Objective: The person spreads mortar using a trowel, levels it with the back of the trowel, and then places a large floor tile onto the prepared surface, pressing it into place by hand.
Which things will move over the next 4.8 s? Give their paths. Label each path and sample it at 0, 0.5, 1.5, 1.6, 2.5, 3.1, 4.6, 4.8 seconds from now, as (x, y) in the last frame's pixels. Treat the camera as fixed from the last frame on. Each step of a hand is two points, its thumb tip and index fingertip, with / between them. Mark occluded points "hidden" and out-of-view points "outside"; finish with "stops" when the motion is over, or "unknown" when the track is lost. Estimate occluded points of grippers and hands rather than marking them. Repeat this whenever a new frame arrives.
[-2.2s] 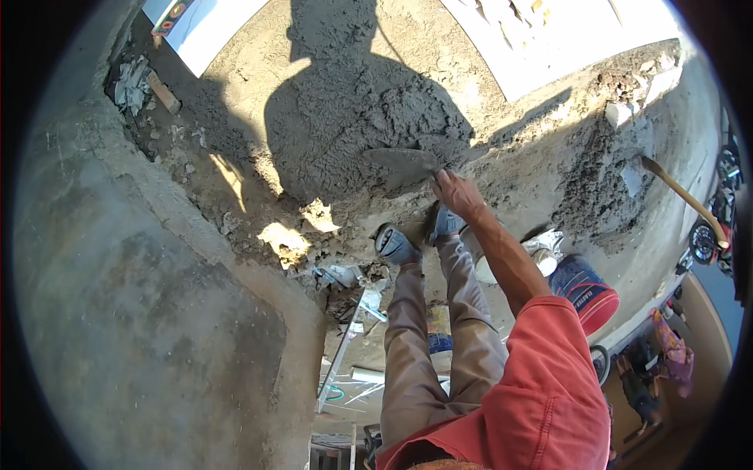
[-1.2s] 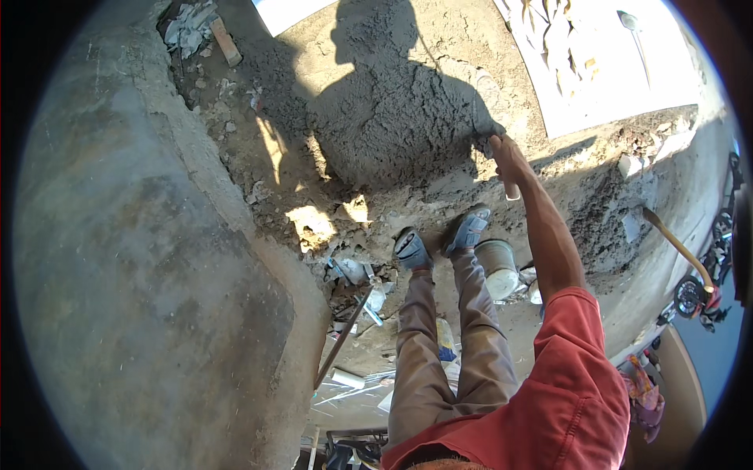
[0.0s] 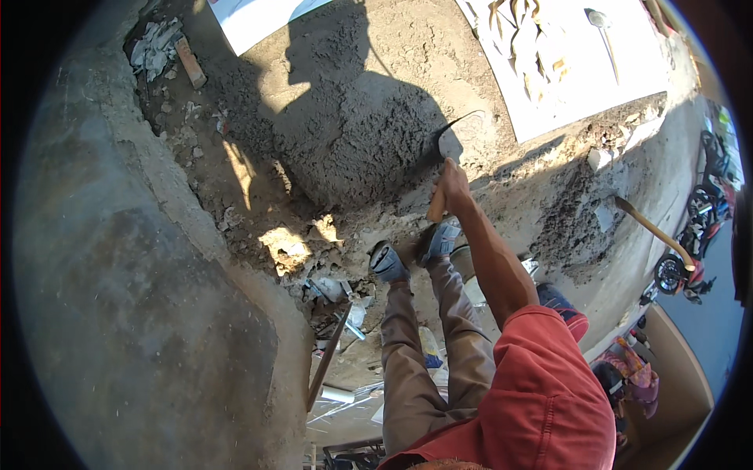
metal trowel with wooden handle: (451, 145) (491, 155) (389, 167) (433, 157) (480, 163) (470, 145) (456, 123) (436, 159)
right hand: (449, 160)/(439, 171) (501, 164)/(504, 175) (414, 201)/(415, 196) (450, 200)/(450, 194) (496, 187)/(496, 197) (485, 156)/(485, 171) (481, 145)/(475, 159) (457, 179)/(455, 181)

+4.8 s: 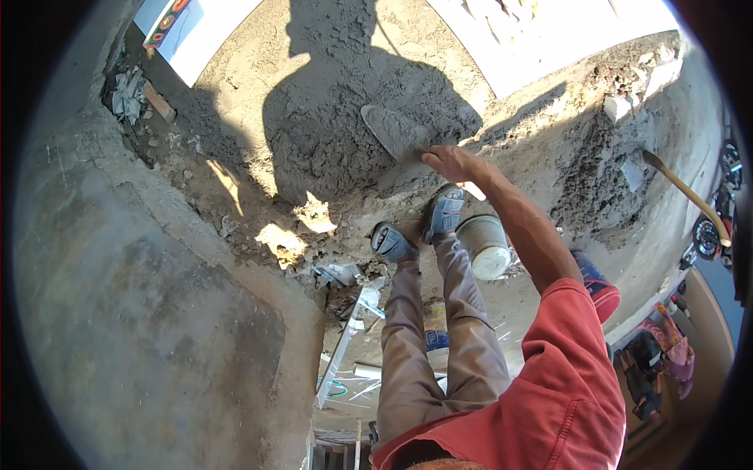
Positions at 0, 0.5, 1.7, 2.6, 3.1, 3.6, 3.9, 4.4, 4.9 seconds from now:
metal trowel with wooden handle: (398, 136) (451, 123) (403, 140) (444, 132) (360, 166) (388, 114) (317, 161) (314, 160) (318, 167)
right hand: (423, 155)/(427, 155) (455, 153)/(458, 160) (417, 178)/(423, 162) (459, 160)/(470, 161) (381, 194)/(388, 200) (401, 128)/(409, 140) (349, 174)/(362, 190) (341, 162)/(359, 174) (335, 189)/(340, 205)

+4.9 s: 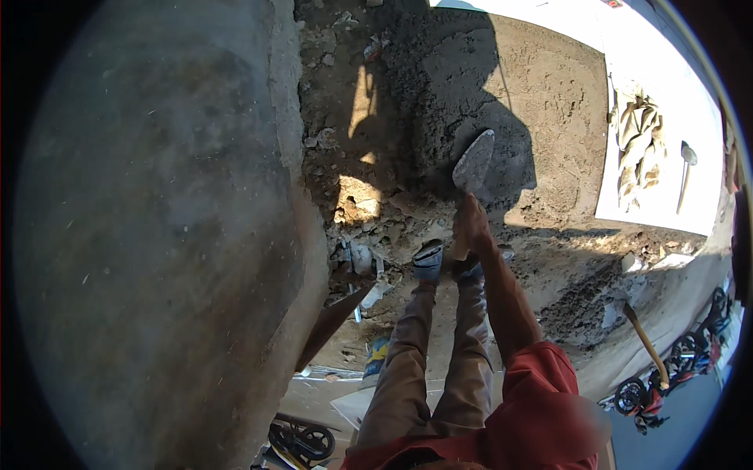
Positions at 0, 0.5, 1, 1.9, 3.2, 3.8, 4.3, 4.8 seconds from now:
metal trowel with wooden handle: (473, 167) (464, 142) (466, 68) (448, 129) (440, 193) (452, 170) (520, 237) (526, 230)
left hand: outside/(156, 469) outside outside outside outside (181, 469)/(151, 465) (430, 437)/(428, 425) (461, 421)/(456, 410)
right hand: (474, 195)/(461, 209) (494, 153)/(503, 150) (495, 67)/(507, 79) (473, 140)/(490, 152) (457, 218)/(456, 229) (478, 190)/(477, 186) (525, 277)/(530, 265) (518, 279)/(524, 265)

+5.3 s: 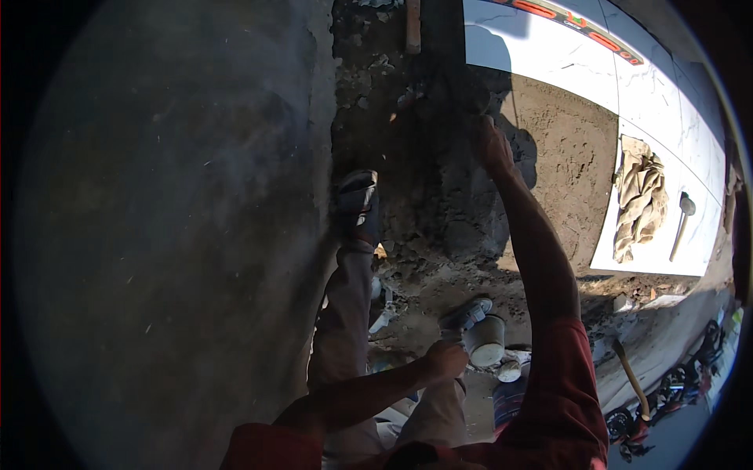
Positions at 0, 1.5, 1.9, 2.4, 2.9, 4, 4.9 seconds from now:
metal trowel with wooden handle: (475, 100) (447, 128) (459, 104) (444, 175) (456, 327) (481, 296) (443, 241)
left hand: (464, 374)/(462, 363) (495, 374)/(499, 351) (492, 375)/(496, 354) (484, 378)/(483, 360) (462, 404)/(458, 391) (464, 402)/(460, 390) (438, 410)/(429, 398)
right hand: (476, 130)/(484, 127) (488, 153)/(488, 149) (471, 125)/(473, 115) (457, 219)/(460, 212) (474, 358)/(475, 353) (496, 331)/(499, 320) (452, 277)/(450, 273)

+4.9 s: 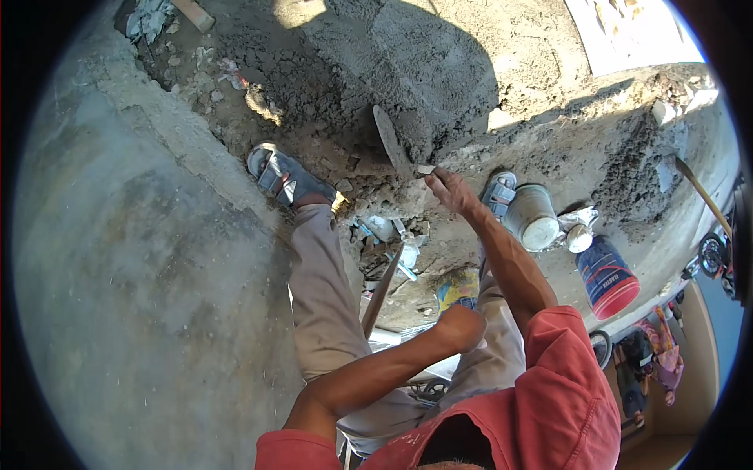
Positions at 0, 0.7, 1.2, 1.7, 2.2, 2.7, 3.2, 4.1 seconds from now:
metal trowel with wooden handle: (393, 147) (454, 146) (469, 172) (519, 134) (444, 130) (461, 156) (561, 137) (530, 82)
left hand: (483, 345)/(469, 332) (488, 344)/(477, 329) (491, 341)/(479, 327) (491, 338)/(479, 322) (481, 328)/(468, 314) (483, 328)/(470, 311) (483, 327)/(469, 313) (488, 329)/(478, 311)
right hand: (426, 180)/(427, 175) (491, 165)/(498, 161) (503, 184)/(498, 170) (541, 164)/(549, 162) (481, 156)/(487, 158) (497, 172)/(502, 161) (568, 173)/(567, 173) (539, 101)/(553, 71)

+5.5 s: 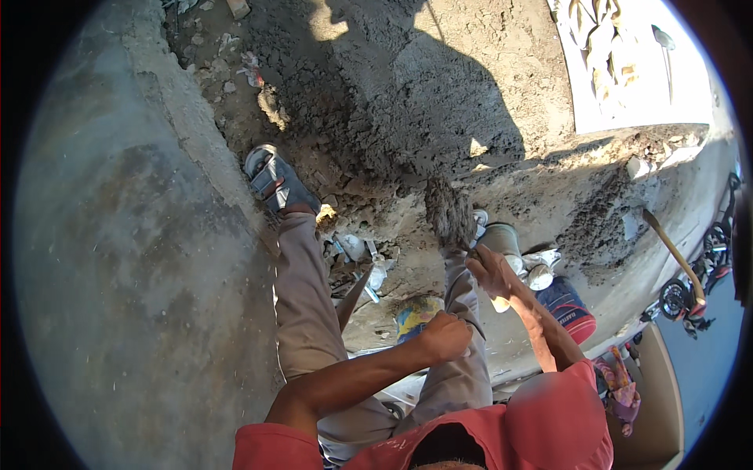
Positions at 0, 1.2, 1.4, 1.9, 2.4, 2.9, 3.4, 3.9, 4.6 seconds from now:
metal trowel with wooden handle: (452, 219) (548, 171) (548, 183) (427, 178) (400, 145) (387, 41) (395, 29) (406, 83) (438, 95)
left hand: (466, 355)/(457, 338) (467, 348)/(458, 332) (467, 352)/(458, 337) (459, 355)/(452, 344) (465, 353)/(461, 343) (474, 344)/(473, 340) (477, 337)/(475, 334) (470, 340)/(468, 336) (469, 351)/(464, 338)
right hand: (470, 260)/(474, 256) (569, 193)/(576, 193) (558, 213)/(555, 219) (453, 204)/(457, 205) (424, 166)/(433, 167) (422, 28)/(429, 24) (420, 33)/(422, 26) (446, 83)/(451, 77) (458, 145)/(462, 133)

